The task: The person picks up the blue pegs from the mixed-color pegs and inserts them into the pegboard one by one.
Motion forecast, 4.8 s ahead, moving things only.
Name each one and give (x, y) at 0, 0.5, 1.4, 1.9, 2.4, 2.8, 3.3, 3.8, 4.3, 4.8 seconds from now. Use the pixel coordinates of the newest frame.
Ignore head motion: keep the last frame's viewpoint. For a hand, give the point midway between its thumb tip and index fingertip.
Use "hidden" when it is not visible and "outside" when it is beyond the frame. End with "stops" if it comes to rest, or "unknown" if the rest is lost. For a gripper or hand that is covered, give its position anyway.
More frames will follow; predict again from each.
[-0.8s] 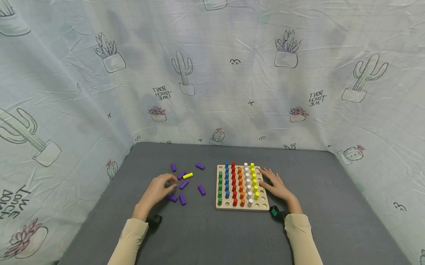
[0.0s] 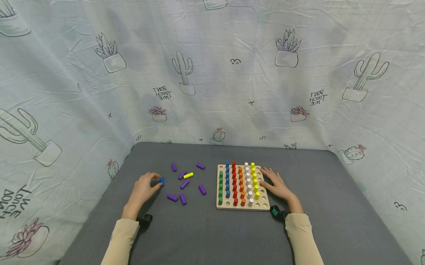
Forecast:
blue wooden peg: (162, 181) (161, 179) (164, 177) (173, 175) (183, 173) (191, 173) (199, 173) (205, 174) (211, 175) (217, 178)
left hand: (158, 182) (160, 179) (163, 179) (171, 176) (181, 175) (190, 175) (198, 176) (205, 176) (210, 178) (217, 180)

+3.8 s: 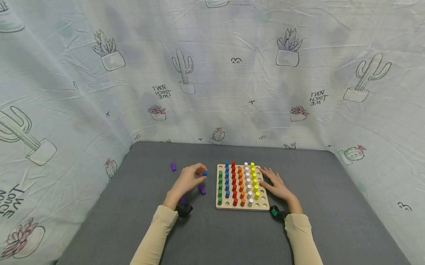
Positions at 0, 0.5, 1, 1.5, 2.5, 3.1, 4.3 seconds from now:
blue wooden peg: (205, 174) (211, 176) (217, 178) (225, 186) (228, 197) (228, 200) (227, 202)
left hand: (204, 176) (209, 178) (216, 180) (223, 190) (227, 201) (228, 203) unknown

